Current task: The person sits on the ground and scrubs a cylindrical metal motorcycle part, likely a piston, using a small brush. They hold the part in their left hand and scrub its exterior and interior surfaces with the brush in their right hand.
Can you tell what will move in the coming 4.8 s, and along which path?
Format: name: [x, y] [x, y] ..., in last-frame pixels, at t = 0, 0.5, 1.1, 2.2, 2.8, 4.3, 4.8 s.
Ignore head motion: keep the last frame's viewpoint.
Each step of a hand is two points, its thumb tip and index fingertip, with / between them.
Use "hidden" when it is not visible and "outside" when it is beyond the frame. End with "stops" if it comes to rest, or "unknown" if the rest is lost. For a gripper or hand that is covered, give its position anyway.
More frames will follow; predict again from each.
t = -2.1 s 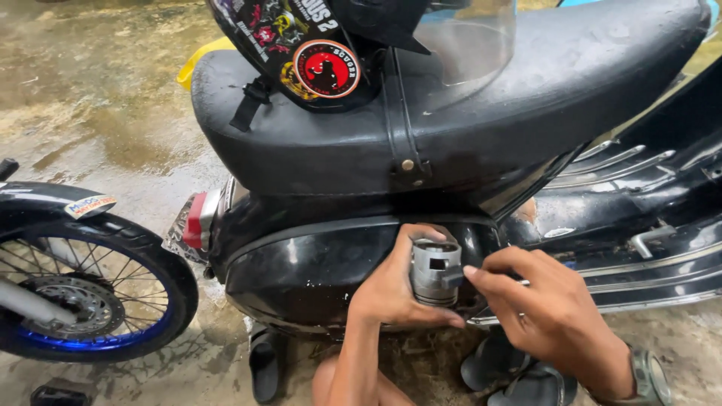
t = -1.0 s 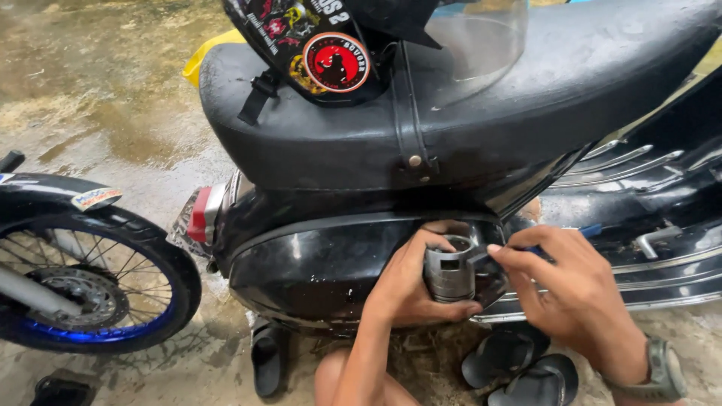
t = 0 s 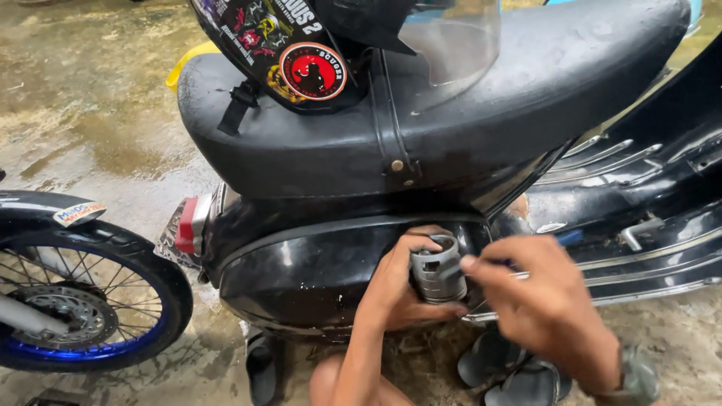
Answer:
silver metal piston: [438, 268] [435, 274] [441, 273] [435, 266] [431, 264] [431, 258] [426, 247]
small blue-handled brush: [510, 259] [508, 243] [519, 241] [513, 251] [506, 271] [504, 264] [494, 248]
left hand: [460, 315]/[434, 247] [461, 312]/[426, 246] [464, 315]/[437, 243] [455, 309]/[431, 237] [454, 306]/[427, 235] [454, 298]/[425, 229] [451, 284]/[421, 215]
right hand: [485, 287]/[468, 265] [495, 270]/[475, 255] [500, 266]/[481, 248] [491, 273]/[475, 259] [479, 292]/[461, 279] [484, 292]/[468, 275] [478, 263]/[465, 252]

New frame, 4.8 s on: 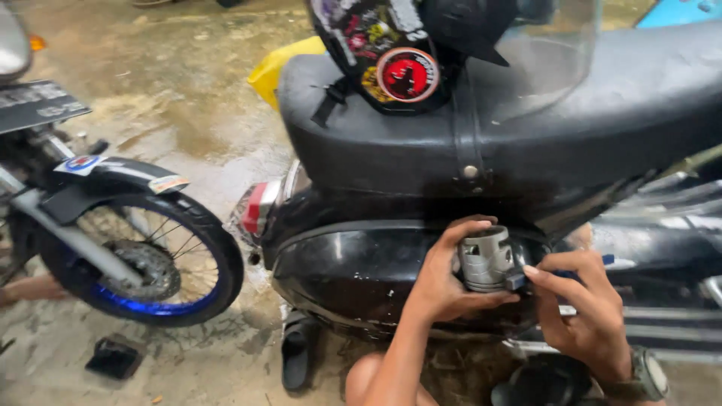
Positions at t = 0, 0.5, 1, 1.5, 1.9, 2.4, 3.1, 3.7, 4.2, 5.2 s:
silver metal piston: [487, 259] [467, 243] [464, 240] [471, 243] [471, 241] [470, 239] [466, 245] [466, 250] stops
small blue-handled brush: [561, 273] [538, 246] [536, 249] [543, 254] [545, 249] [546, 244] [559, 245] [551, 254] [543, 260] [551, 258]
left hand: [508, 301]/[487, 227] [496, 280]/[442, 214] [491, 280]/[441, 214] [498, 286]/[447, 214] [497, 283]/[450, 211] [494, 280]/[448, 208] [492, 284]/[450, 215] [495, 294]/[451, 221] [494, 295]/[454, 222] [492, 297]/[456, 224]
right hand: [540, 286]/[528, 272] [516, 256]/[512, 250] [518, 261]/[507, 253] [521, 267]/[509, 257] [522, 267]/[510, 258] [536, 269]/[516, 254] [545, 273]/[519, 256] [534, 277]/[512, 265] [525, 284]/[504, 268] [535, 285]/[514, 268]

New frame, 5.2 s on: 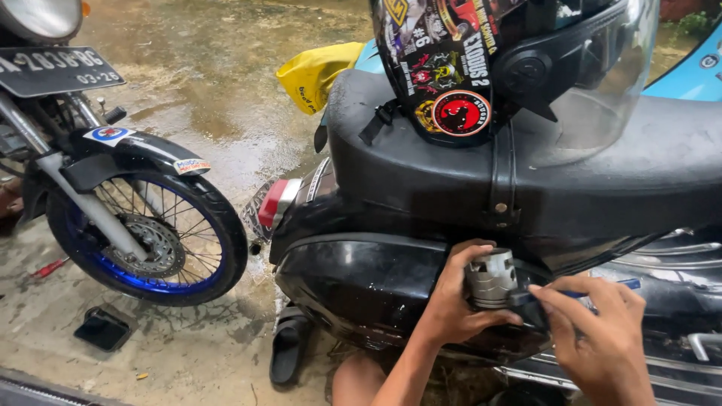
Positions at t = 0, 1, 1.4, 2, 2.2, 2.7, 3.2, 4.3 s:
silver metal piston: [491, 279] [508, 282] [506, 277] [501, 276] [500, 275] [501, 278] stops
small blue-handled brush: [572, 293] [582, 293] [585, 296] [588, 291] [578, 293] [582, 296] stops
right hand: [552, 316]/[536, 297] [564, 311]/[551, 296] [567, 319]/[550, 300] [575, 314]/[553, 296] [561, 313]/[545, 301] [570, 315]/[549, 301] [567, 323]/[554, 299] [559, 319]/[545, 298]

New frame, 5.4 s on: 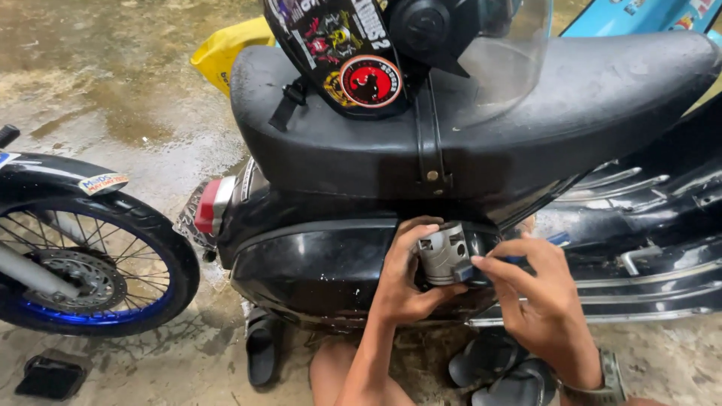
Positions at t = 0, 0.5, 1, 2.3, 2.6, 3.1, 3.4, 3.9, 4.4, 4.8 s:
small blue-handled brush: [511, 258] [518, 254] [522, 249] [511, 254] [508, 257] [525, 258] [517, 259] [515, 260] [521, 259] [525, 261]
left hand: [461, 289]/[436, 228] [465, 292]/[441, 229] [466, 292]/[442, 229] [456, 287]/[417, 219] [453, 290]/[417, 226] [466, 293]/[440, 227] stops
right hand: [490, 279]/[477, 264] [498, 275]/[485, 257] [503, 272]/[490, 254] [490, 273]/[476, 256] [486, 276]/[475, 259] [501, 275]/[489, 259] [497, 278]/[482, 262] [499, 282]/[482, 265] [500, 277]/[484, 262] [500, 276]/[486, 256]

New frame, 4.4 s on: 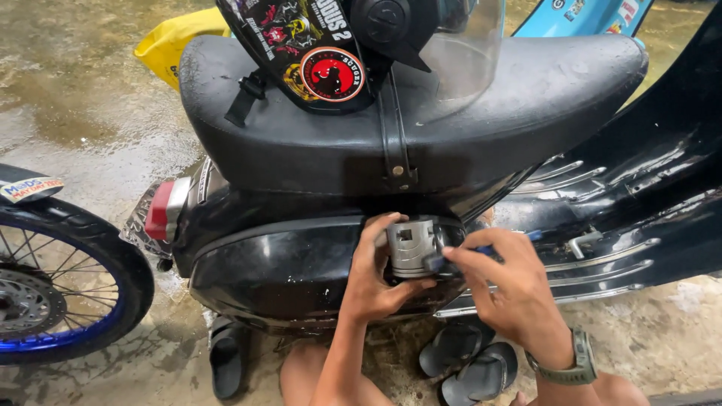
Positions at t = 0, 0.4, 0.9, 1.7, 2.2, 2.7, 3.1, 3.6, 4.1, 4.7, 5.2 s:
silver metal piston: [413, 248] [415, 250] [417, 253] [415, 256] [414, 257] [413, 256] [412, 253] [412, 253] [400, 250] [376, 238] [360, 237]
small blue-handled brush: [483, 250] [487, 252] [487, 259] [472, 268] [467, 273] [473, 271] [469, 270] [465, 276] [467, 261] [424, 265] [413, 295]
left hand: [431, 285]/[400, 217] [431, 287]/[400, 222] [432, 290]/[406, 224] [421, 293]/[412, 220] [421, 296]/[412, 221] [422, 296]/[406, 218] [417, 295]/[399, 220] [418, 297]/[400, 220] [410, 292]/[392, 216] [379, 270]/[367, 213] [339, 254]/[357, 217]
right hand: [464, 269]/[448, 256] [464, 268]/[450, 250] [463, 271]/[449, 253] [456, 283]/[444, 265] [454, 286]/[443, 263] [459, 279]/[448, 255] [453, 281]/[440, 259] [453, 290]/[441, 271] [458, 273]/[457, 250] [432, 280]/[424, 261] [426, 306]/[416, 295]

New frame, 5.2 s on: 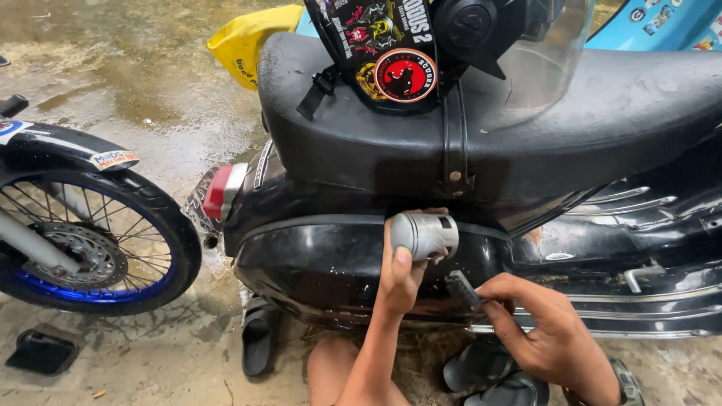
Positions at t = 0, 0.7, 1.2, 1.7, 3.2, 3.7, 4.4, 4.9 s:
silver metal piston: [424, 235] [425, 235] [434, 236] [449, 246] [457, 251] [460, 255] stops
small blue-handled brush: [475, 299] [498, 281] [501, 275] [508, 274] [503, 259] [504, 263] [502, 269] [503, 272]
left hand: [404, 248]/[421, 214] [444, 254]/[423, 218] [450, 263]/[431, 206] [450, 270]/[445, 218] [450, 267]/[444, 209] [455, 274]/[455, 217] [455, 277]/[453, 215] [459, 280]/[455, 214]
right hand: [487, 312]/[479, 300] [505, 295]/[503, 278] [511, 293]/[506, 276] [510, 290]/[508, 274] [508, 285]/[515, 271] [506, 284]/[506, 256] [506, 283]/[503, 264] [500, 284]/[504, 265]

